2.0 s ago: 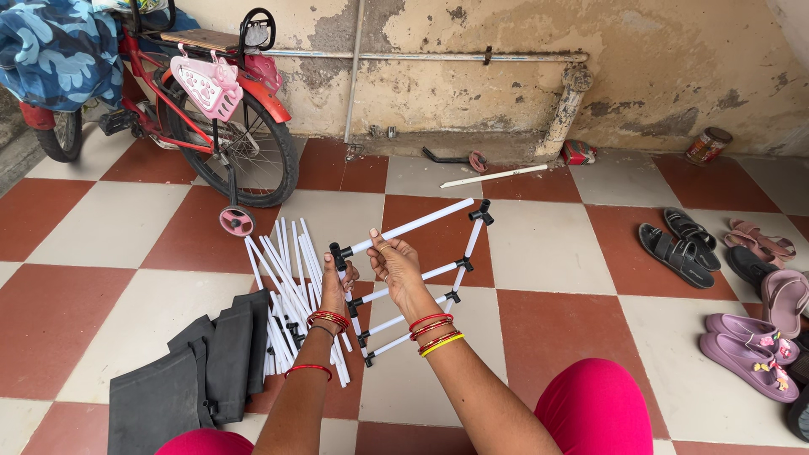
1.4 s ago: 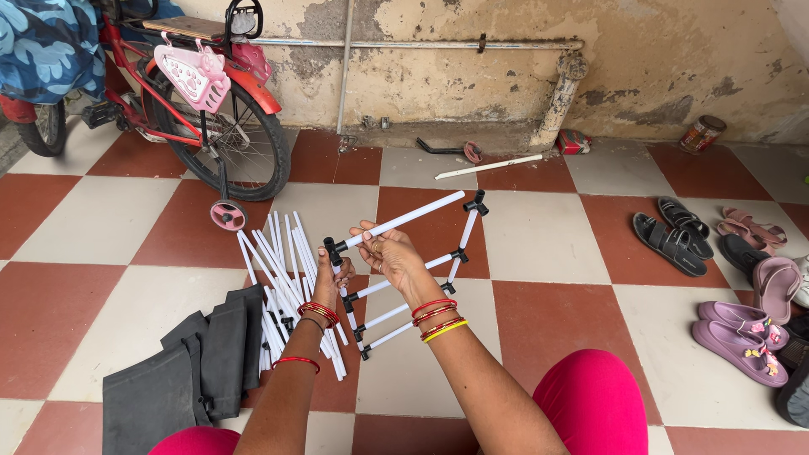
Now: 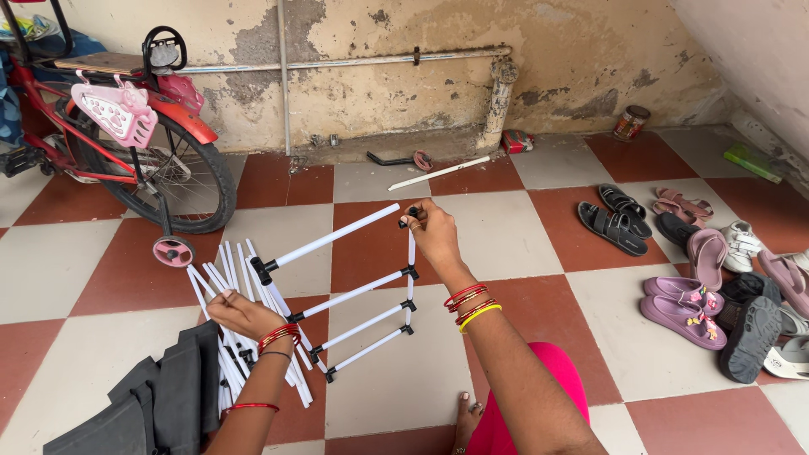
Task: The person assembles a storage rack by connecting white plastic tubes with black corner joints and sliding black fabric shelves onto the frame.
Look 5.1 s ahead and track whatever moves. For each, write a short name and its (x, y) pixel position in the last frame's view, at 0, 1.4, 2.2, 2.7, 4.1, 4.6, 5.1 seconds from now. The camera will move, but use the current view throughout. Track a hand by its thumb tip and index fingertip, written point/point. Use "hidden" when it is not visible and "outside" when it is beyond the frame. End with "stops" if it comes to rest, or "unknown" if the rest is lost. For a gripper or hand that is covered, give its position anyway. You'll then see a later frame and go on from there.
white tube rack frame with black joints: (354, 293) (373, 282) (386, 275) (387, 274) (380, 277) (382, 279) (375, 281)
left hand: (223, 291)/(234, 296) (384, 222)/(393, 214) (388, 231)/(395, 222) (389, 232)/(394, 226) (388, 233)/(393, 225) (390, 229)/(387, 221) (382, 224)/(380, 233)

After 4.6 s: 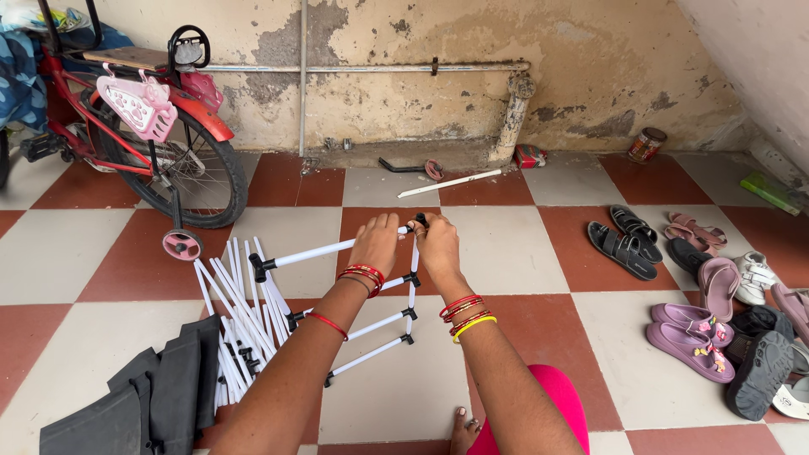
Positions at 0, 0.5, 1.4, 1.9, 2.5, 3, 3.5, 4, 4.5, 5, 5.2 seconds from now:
white tube rack frame with black joints: (386, 286) (378, 287) (356, 294) (372, 293) (363, 296) (363, 297) (360, 298) (356, 301) (367, 295) (364, 286) (360, 286)
long white plastic tube: (339, 246) (338, 247) (344, 243) (356, 247) (359, 245) (360, 248) (357, 250) (362, 247) (370, 244) (377, 229) (376, 227)
left hand: (396, 236)/(394, 228) (389, 231)/(386, 239) (362, 243)/(346, 247) (369, 241)/(366, 247) (272, 247)/(296, 264) (274, 259)/(292, 273) (269, 258)/(286, 276) (274, 254)/(298, 274) (275, 257)/(301, 271) (277, 329)/(279, 320) (280, 353)/(285, 345)
right hand: (412, 222)/(419, 223) (412, 223)/(414, 223) (410, 221)/(418, 222) (422, 221)/(428, 223) (425, 220)/(431, 225) (423, 216)/(429, 222) (424, 218)/(430, 225) (423, 241)/(452, 236) (288, 348)/(308, 306) (304, 336)/(311, 300) (294, 331)/(308, 303)

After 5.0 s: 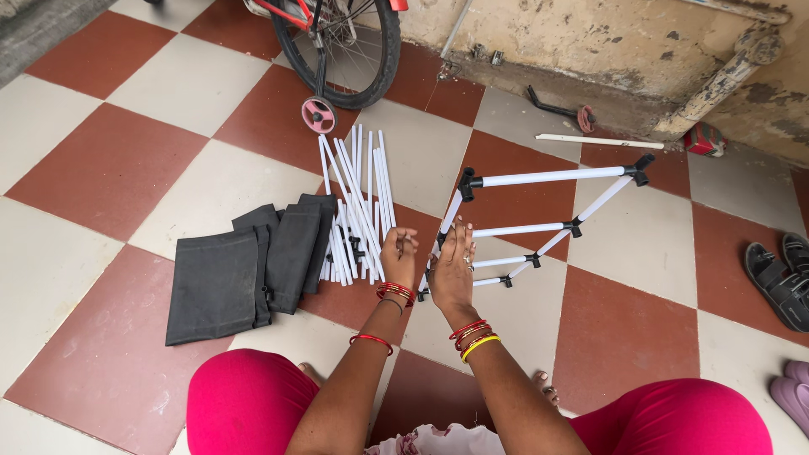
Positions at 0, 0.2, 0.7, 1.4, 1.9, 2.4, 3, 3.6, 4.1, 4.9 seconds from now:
long white plastic tube: (552, 176) (554, 174) (564, 177) (571, 177) (573, 190) (566, 191) (543, 187) (521, 185) (518, 183) (529, 183)
short white plastic tube: hidden hidden hidden hidden hidden (342, 264) (334, 230) (382, 139) (424, 126) (442, 124)
left hand: (407, 239)/(413, 232) (395, 261)/(402, 255) (360, 289)/(361, 289) (351, 291)/(351, 294) (350, 281)/(353, 284) (351, 284)/(356, 286) (368, 250)/(368, 250) (433, 183)/(435, 170) (447, 180)/(451, 171) (455, 177)/(464, 166)
right hand: (434, 256)/(453, 224) (428, 249)/(449, 227) (436, 244)/(451, 227) (439, 242)/(453, 225) (438, 249)/(451, 233) (437, 255)/(450, 237) (439, 289)/(447, 232) (432, 293)/(442, 229) (430, 293)/(443, 230) (433, 286)/(448, 224)

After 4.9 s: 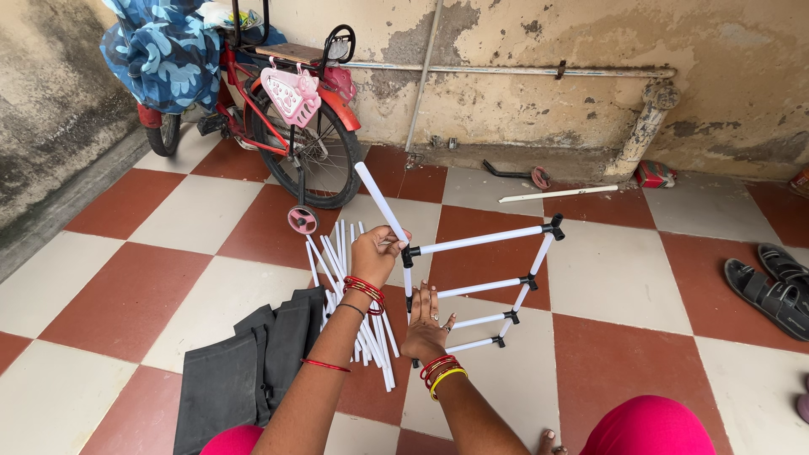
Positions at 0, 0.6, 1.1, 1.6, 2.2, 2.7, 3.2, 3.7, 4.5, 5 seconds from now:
short white plastic tube: (382, 205) (393, 206) (393, 207) (401, 208) stops
left hand: (403, 245)/(408, 235) (399, 249)/(406, 238) (397, 249)/(405, 238) (394, 252)/(403, 240) (413, 209)/(401, 202) (409, 214)/(409, 206) (425, 216)/(412, 214) (420, 228)/(397, 223) (422, 226)/(399, 224) (387, 295)/(390, 253)
right hand: (413, 349)/(418, 288) (406, 351)/(416, 289) (430, 238)/(423, 249) (421, 243)/(422, 250) (422, 244)/(425, 256) (420, 245)/(420, 250) stops

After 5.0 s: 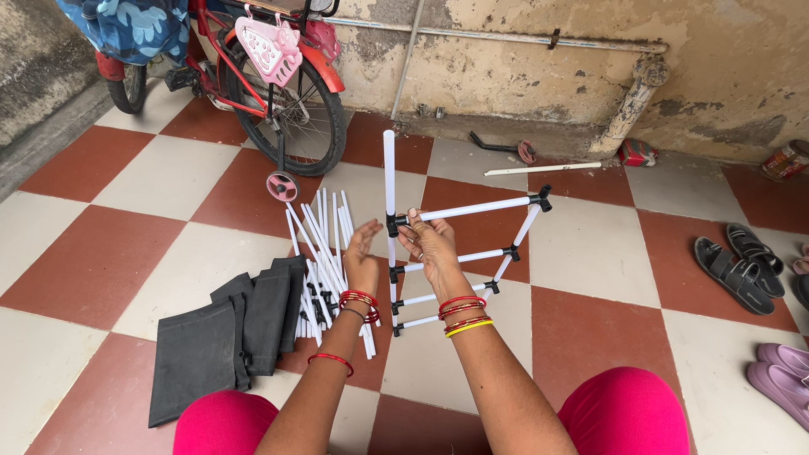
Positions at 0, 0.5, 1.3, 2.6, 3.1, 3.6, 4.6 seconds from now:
long white plastic tube: (468, 210) (476, 210) (498, 206) (512, 215) (515, 215) (513, 210) (487, 212)
short white plastic tube: (389, 174) (398, 172) (440, 164) (504, 184) (508, 196) (508, 178) (424, 178)
short white plastic tube: hidden hidden hidden hidden hidden (341, 309) (359, 291)
left hand: (372, 262)/(376, 220) (396, 257)/(400, 250) (370, 276)/(373, 263) (356, 334)/(352, 323) (348, 329)/(349, 315) (353, 332)/(352, 329) (368, 319)/(364, 310)
right hand: (410, 212)/(411, 216) (412, 242)/(417, 238) (390, 283)/(412, 255) (401, 279)/(411, 263) (404, 280)/(414, 263) (401, 280)/(411, 262) (383, 296)/(405, 264)

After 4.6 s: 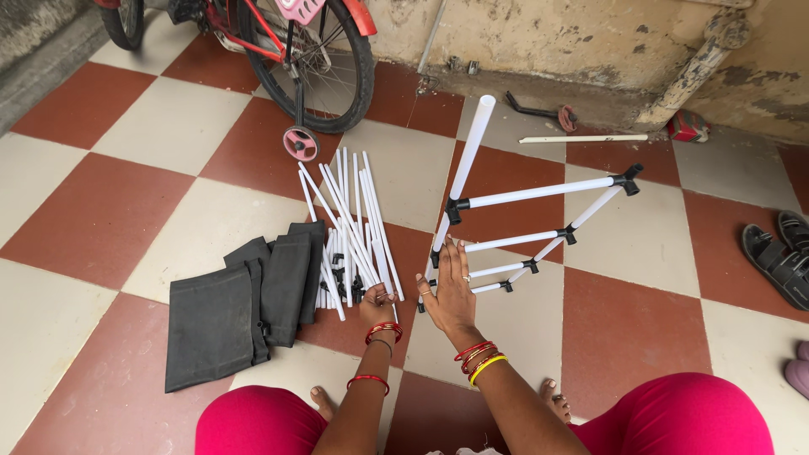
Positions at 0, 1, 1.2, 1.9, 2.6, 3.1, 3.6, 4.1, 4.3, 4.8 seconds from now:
white tube rack frame with black joints: (508, 241) (502, 244) (515, 248) (491, 246) stops
long white plastic tube: (541, 192) (518, 191) (529, 194) (506, 187) stops
short white plastic tube: (471, 149) (433, 149) (440, 148) (416, 146) (414, 149) stops
short white plastic tube: (382, 265) (441, 266) (437, 268) (522, 225) (630, 101) (644, 120) (626, 121) (628, 125) (629, 125) (635, 129)
left hand: (391, 295)/(387, 285) (430, 210)/(428, 188) (454, 188)/(454, 185) (435, 189)/(436, 183) stops
right hand: (418, 277)/(443, 244) (426, 274)/(438, 238) (427, 276)/(434, 243) (494, 225)/(504, 236) (611, 133)/(605, 120) (617, 141)/(618, 125) (614, 149)/(622, 125) (602, 136)/(622, 136) (609, 137)/(618, 131) (608, 131)/(621, 118)

